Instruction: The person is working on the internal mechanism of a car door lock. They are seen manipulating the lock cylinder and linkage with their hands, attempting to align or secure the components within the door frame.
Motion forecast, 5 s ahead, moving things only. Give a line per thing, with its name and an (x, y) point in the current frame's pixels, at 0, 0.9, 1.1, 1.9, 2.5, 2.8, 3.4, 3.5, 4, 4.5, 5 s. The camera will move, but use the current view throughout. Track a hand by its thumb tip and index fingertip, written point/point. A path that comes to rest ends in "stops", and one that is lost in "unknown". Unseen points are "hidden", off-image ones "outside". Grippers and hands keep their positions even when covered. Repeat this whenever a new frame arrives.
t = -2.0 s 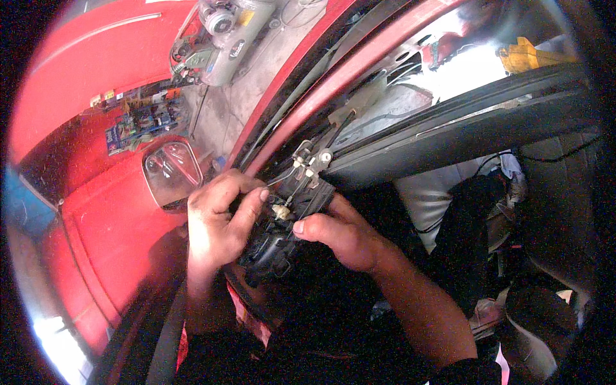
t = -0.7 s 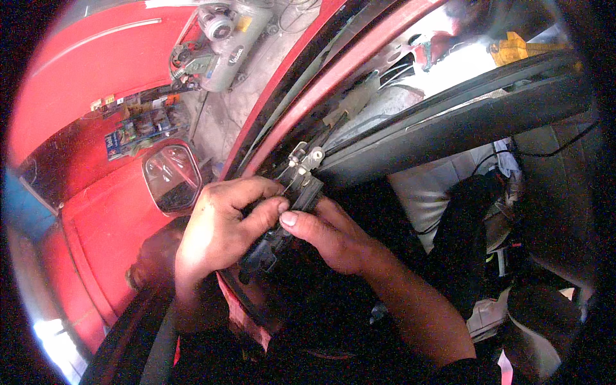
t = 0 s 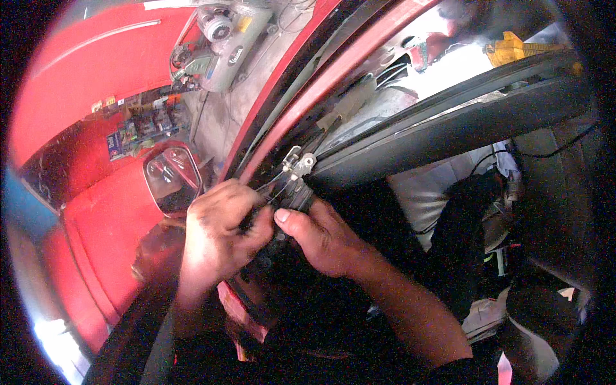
black door handle and lock assembly with metal linkage rods: (284, 204) (282, 222) (284, 223) (282, 222) (280, 221) (284, 220) (281, 216) (282, 215) (283, 213) (283, 215) (278, 218)
left hand: (264, 213)/(260, 206) (267, 202)/(262, 191) (273, 193)/(267, 191) (268, 193)/(256, 196) (272, 197)/(254, 203) (267, 193)/(253, 207) (270, 182)/(251, 200) (265, 191)/(246, 209) (276, 174)/(252, 195) (275, 180)/(270, 185) (257, 190)/(251, 197)
right hand: (277, 214)/(268, 203) (285, 219)/(273, 203) (286, 219)/(275, 200) (283, 213)/(273, 205) (283, 215)/(272, 209) (288, 216)/(275, 205) (284, 215)/(272, 201) (284, 215)/(272, 208) (286, 214)/(275, 209) (287, 211)/(279, 209) (282, 215)/(273, 214)

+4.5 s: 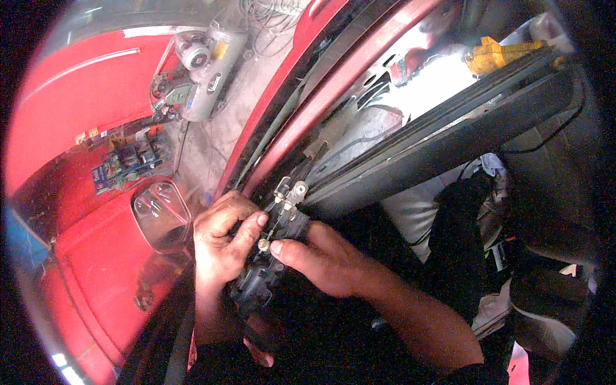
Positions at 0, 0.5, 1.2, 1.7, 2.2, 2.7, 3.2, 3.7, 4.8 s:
black door handle and lock assembly with metal linkage rods: (270, 249) (267, 253) (241, 249) (234, 240) (260, 251) (273, 250) stops
left hand: (259, 215)/(254, 220) (242, 226)/(237, 234) (235, 226)/(235, 222) (239, 228)/(236, 225) (245, 230)/(240, 236) (250, 226)/(259, 244) (251, 229)/(249, 250) (246, 223)/(249, 235) (247, 236)/(247, 225)
right hand: (274, 246)/(267, 243) (270, 251)/(261, 249) (252, 226)/(258, 241) (244, 271)/(258, 253) (261, 281)/(280, 227) (274, 286)/(288, 229) (273, 291)/(291, 227) (274, 284)/(290, 223) (278, 287)/(296, 220)

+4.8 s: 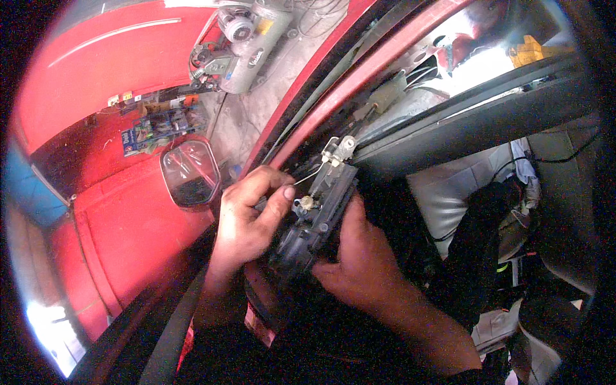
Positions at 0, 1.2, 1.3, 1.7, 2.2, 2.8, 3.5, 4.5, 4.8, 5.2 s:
black door handle and lock assembly with metal linkage rods: (316, 214) (317, 211) (314, 210) (305, 214) (296, 208) (316, 217) (341, 217) (318, 241) (314, 236) (312, 244)
left hand: (290, 192)/(290, 181) (300, 178)/(299, 172) (296, 175)/(294, 165) (290, 192)/(287, 179) (288, 178)/(287, 178) (303, 193)/(295, 197) (313, 189)/(299, 191) (283, 277)/(257, 268) (279, 258)/(250, 278) (268, 257)/(248, 267)
right hand: (311, 254)/(342, 183) (310, 256)/(342, 180) (308, 258)/(340, 181) (297, 260)/(338, 184) (278, 248)/(320, 187) (311, 256)/(343, 183) (336, 272)/(344, 196) (327, 190)/(311, 175) (322, 199)/(311, 187) (328, 206)/(316, 205)

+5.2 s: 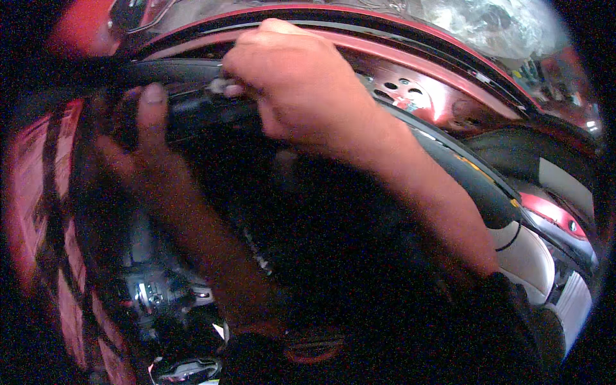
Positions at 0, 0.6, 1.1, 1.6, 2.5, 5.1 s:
black door handle and lock assembly with metal linkage rods: (194, 110) (185, 117) (191, 114) (190, 111) (204, 121) (227, 67)
left hand: (150, 84)/(114, 91) (128, 113)/(167, 64) (133, 119)/(172, 52) (126, 129)/(172, 43) (97, 147)/(122, 63) (224, 63)/(222, 59)
right hand: (244, 88)/(238, 77) (232, 100)/(234, 82) (260, 107)/(270, 95) (237, 99)/(264, 80) (253, 112)/(284, 79) (276, 111)/(282, 82)

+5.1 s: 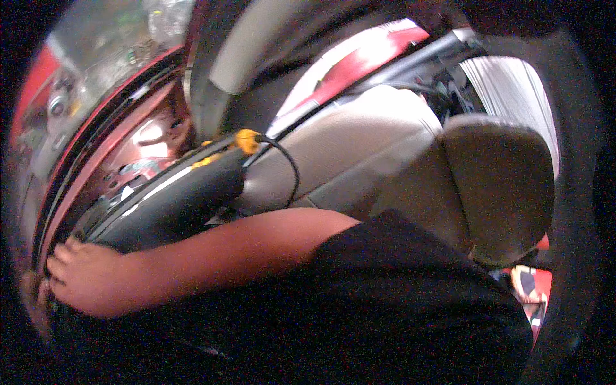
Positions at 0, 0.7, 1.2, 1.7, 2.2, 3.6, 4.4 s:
black door handle and lock assembly with metal linkage rods: (53, 294) (70, 291) (76, 294) (76, 294) (76, 294) (76, 294) hidden
left hand: (51, 292)/(49, 290) (56, 297)/(39, 285) (130, 244)/(107, 231) (133, 236)/(112, 229) (135, 233)/(113, 230) (126, 205)/(102, 197) (121, 106)/(105, 107)
right hand: (78, 302)/(65, 282) outside outside (320, 11)/(314, 0) (239, 143)/(228, 131) (271, 166)/(271, 147) (293, 187)/(295, 173)

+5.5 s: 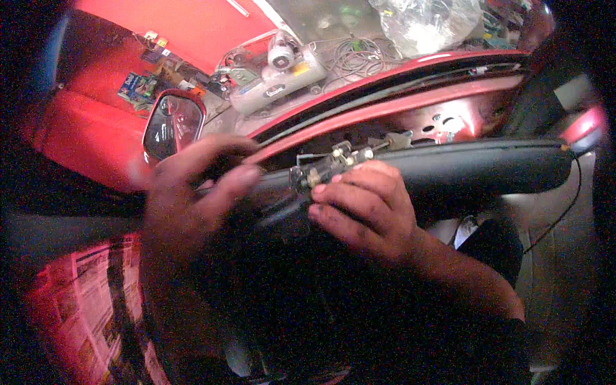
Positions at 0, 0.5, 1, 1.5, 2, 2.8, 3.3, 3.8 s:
black door handle and lock assembly with metal linkage rods: (300, 197) (298, 216) (295, 216) (283, 221) (272, 228) (261, 242) (269, 236) (289, 236)
left hand: (245, 169)/(241, 156) (297, 171)/(275, 163) (311, 164)/(293, 156) (296, 169)/(277, 159) (304, 171)/(292, 160) (313, 179)/(301, 165) (304, 177)/(295, 165) (301, 174)/(289, 165)
right hand: (331, 224)/(314, 215) (332, 234)/(321, 226) (326, 232)/(317, 224) (324, 238)/(311, 224) (319, 244)/(309, 227) (316, 255)/(305, 230) (317, 248)/(308, 227) (325, 242)/(314, 233)

